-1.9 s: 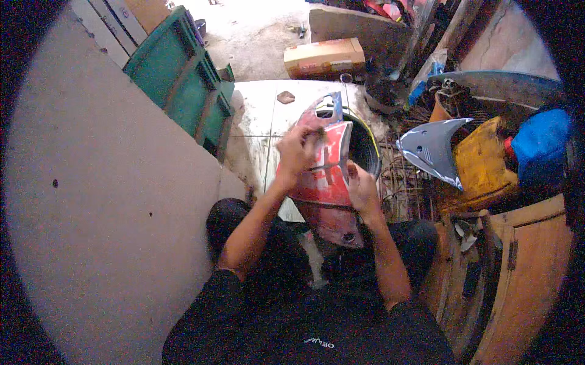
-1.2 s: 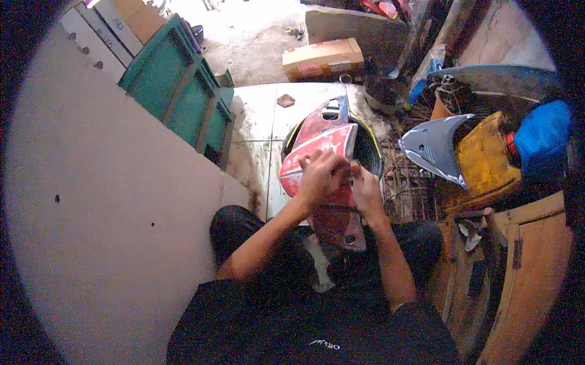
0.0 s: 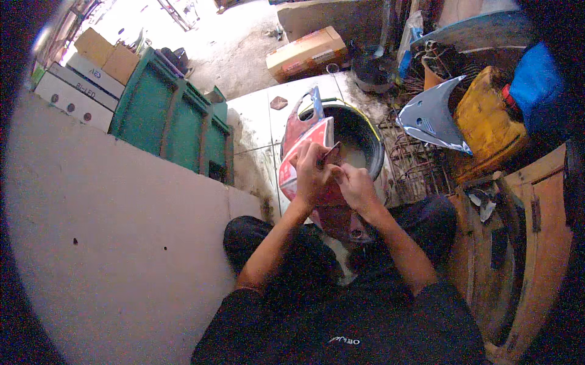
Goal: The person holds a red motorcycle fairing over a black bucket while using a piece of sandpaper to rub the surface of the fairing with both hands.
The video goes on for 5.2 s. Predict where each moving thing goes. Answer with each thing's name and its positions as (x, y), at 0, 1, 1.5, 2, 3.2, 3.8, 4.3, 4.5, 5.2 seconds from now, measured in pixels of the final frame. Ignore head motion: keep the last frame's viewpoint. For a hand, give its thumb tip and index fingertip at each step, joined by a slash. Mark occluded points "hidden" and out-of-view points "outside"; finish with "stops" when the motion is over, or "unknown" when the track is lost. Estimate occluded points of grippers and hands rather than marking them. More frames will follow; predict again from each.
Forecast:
red motorcycle fairing: (313, 164) (331, 162) (338, 157) (334, 162) (337, 161) (335, 162) (337, 156) (335, 162) (333, 163)
piece of sandpaper: (330, 154) (330, 159) (350, 174) (301, 145) (304, 147) (294, 145) (341, 170) (300, 147) (291, 147)
left hand: (331, 146)/(322, 145) (331, 161)/(324, 163) (335, 167)/(328, 168) (306, 146)/(300, 152) (309, 148)/(303, 152) (295, 143)/(291, 151) (333, 166)/(328, 166) (303, 147)/(299, 151) (292, 148)/(291, 151)
right hand: (332, 166)/(341, 174) (351, 143)/(353, 162) (363, 134)/(359, 156) (357, 138)/(358, 155) (358, 138)/(360, 155) (355, 137)/(358, 155) stops

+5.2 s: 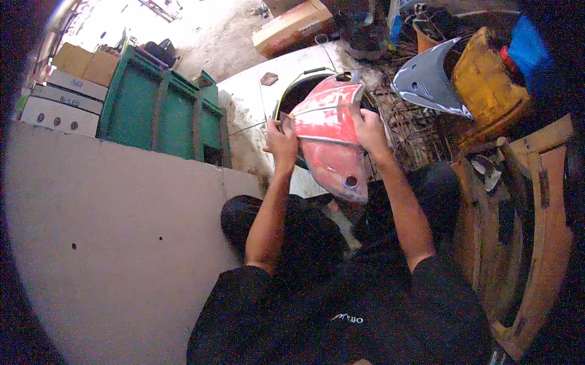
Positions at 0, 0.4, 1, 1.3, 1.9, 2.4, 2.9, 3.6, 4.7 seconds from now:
piece of sandpaper: (285, 120) (288, 120) (282, 125) (288, 129) (312, 129) (316, 130) (304, 143) (301, 136) (303, 137)
left hand: (286, 122)/(285, 125) (290, 118)/(286, 126) (282, 124)/(281, 133) (289, 124)/(287, 136) (312, 131)/(301, 133) (311, 131)/(305, 129) (300, 146)/(296, 144) (303, 140)/(293, 139) (297, 139)/(289, 137)

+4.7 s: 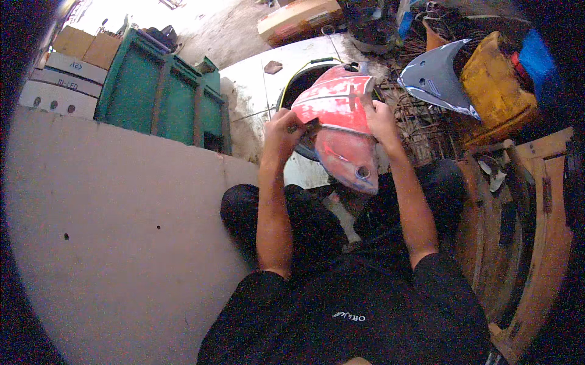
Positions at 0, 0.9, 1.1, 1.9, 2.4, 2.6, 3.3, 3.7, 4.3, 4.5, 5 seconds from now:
piece of sandpaper: (311, 125) (309, 126) (329, 129) (310, 125) (330, 131) (312, 125) (337, 129) (337, 128) (356, 130) (330, 126) (327, 119)
left hand: (305, 127)/(297, 125) (307, 128)/(297, 124) (317, 130)/(313, 126) (307, 129)/(300, 127) (324, 132)/(318, 129) (312, 129)/(308, 124) (332, 130)/(323, 127) (341, 133)/(329, 123) (356, 135)/(345, 119) (333, 131)/(318, 120) (331, 124)/(298, 105)
right hand: (359, 95)/(365, 113) (358, 95)/(362, 110) (359, 94)/(363, 110) (356, 94)/(363, 110) (356, 95)/(363, 111) (356, 93)/(360, 110) (356, 96)/(354, 108) (354, 96)/(348, 104) stops

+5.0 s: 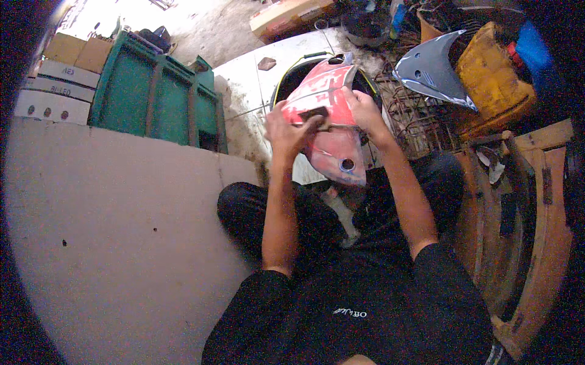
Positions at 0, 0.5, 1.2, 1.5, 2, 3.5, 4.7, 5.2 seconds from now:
piece of sandpaper: (314, 115) (282, 114) (255, 101) (281, 108) (283, 114) (292, 122) (305, 126) (290, 126)
left hand: (318, 120)/(284, 102) (287, 109)/(281, 108) (276, 114)/(250, 99) (285, 111)/(285, 107) (290, 120)/(290, 119) (299, 131)/(298, 133) (311, 135)/(307, 138) (298, 128)/(297, 131)

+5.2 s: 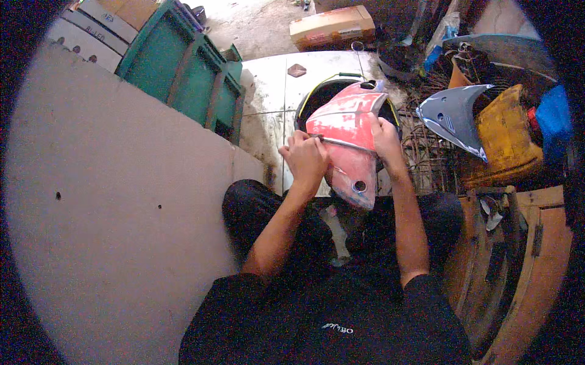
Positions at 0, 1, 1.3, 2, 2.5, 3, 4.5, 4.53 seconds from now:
red motorcycle fairing: (347, 139) (365, 107) (383, 96) (395, 112) (396, 110) (390, 111) (387, 117) (388, 116)
piece of sandpaper: (314, 137) (302, 101) (322, 76) (332, 94) (331, 110) (328, 96) (338, 111) (337, 108)
left hand: (322, 140)/(319, 143) (317, 115)/(308, 101) (334, 88)/(328, 77) (341, 107)/(337, 93) (339, 122)/(340, 106) (333, 109)/(333, 95) (337, 119)/(342, 112) (337, 118)/(342, 109)
right hand: (370, 114)/(366, 124) (358, 138)/(355, 142) (383, 119)/(385, 104) (369, 143)/(370, 135) (363, 139)/(363, 133) (360, 139)/(364, 130) (373, 137)/(372, 132) (373, 136)/(372, 131)

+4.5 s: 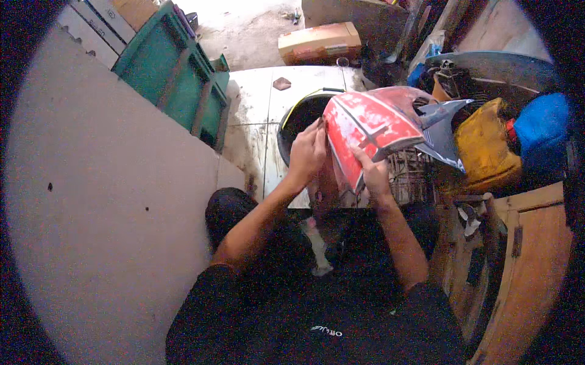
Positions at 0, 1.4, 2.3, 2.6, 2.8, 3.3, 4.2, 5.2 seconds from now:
red motorcycle fairing: (369, 130) (367, 120) (361, 118) (353, 116) (352, 121) (349, 121) (337, 125) (344, 124)
piece of sandpaper: (322, 122) (316, 120) (300, 109) (297, 102) (303, 109) (297, 105) (284, 98) (292, 100)
left hand: (321, 132)/(326, 124) (322, 132)/(319, 120) (306, 119)/(302, 110) (311, 119)/(306, 105) (308, 122)/(303, 108) (306, 121)/(306, 106) (290, 108)/(287, 99) (293, 110)/(291, 108)
right hand: (354, 149)/(353, 144) (350, 149)/(351, 144) (344, 154)/(346, 150) (339, 154)/(343, 149) (336, 155)/(340, 149) (332, 162)/(339, 154) (319, 174)/(327, 160) (321, 173)/(328, 164)

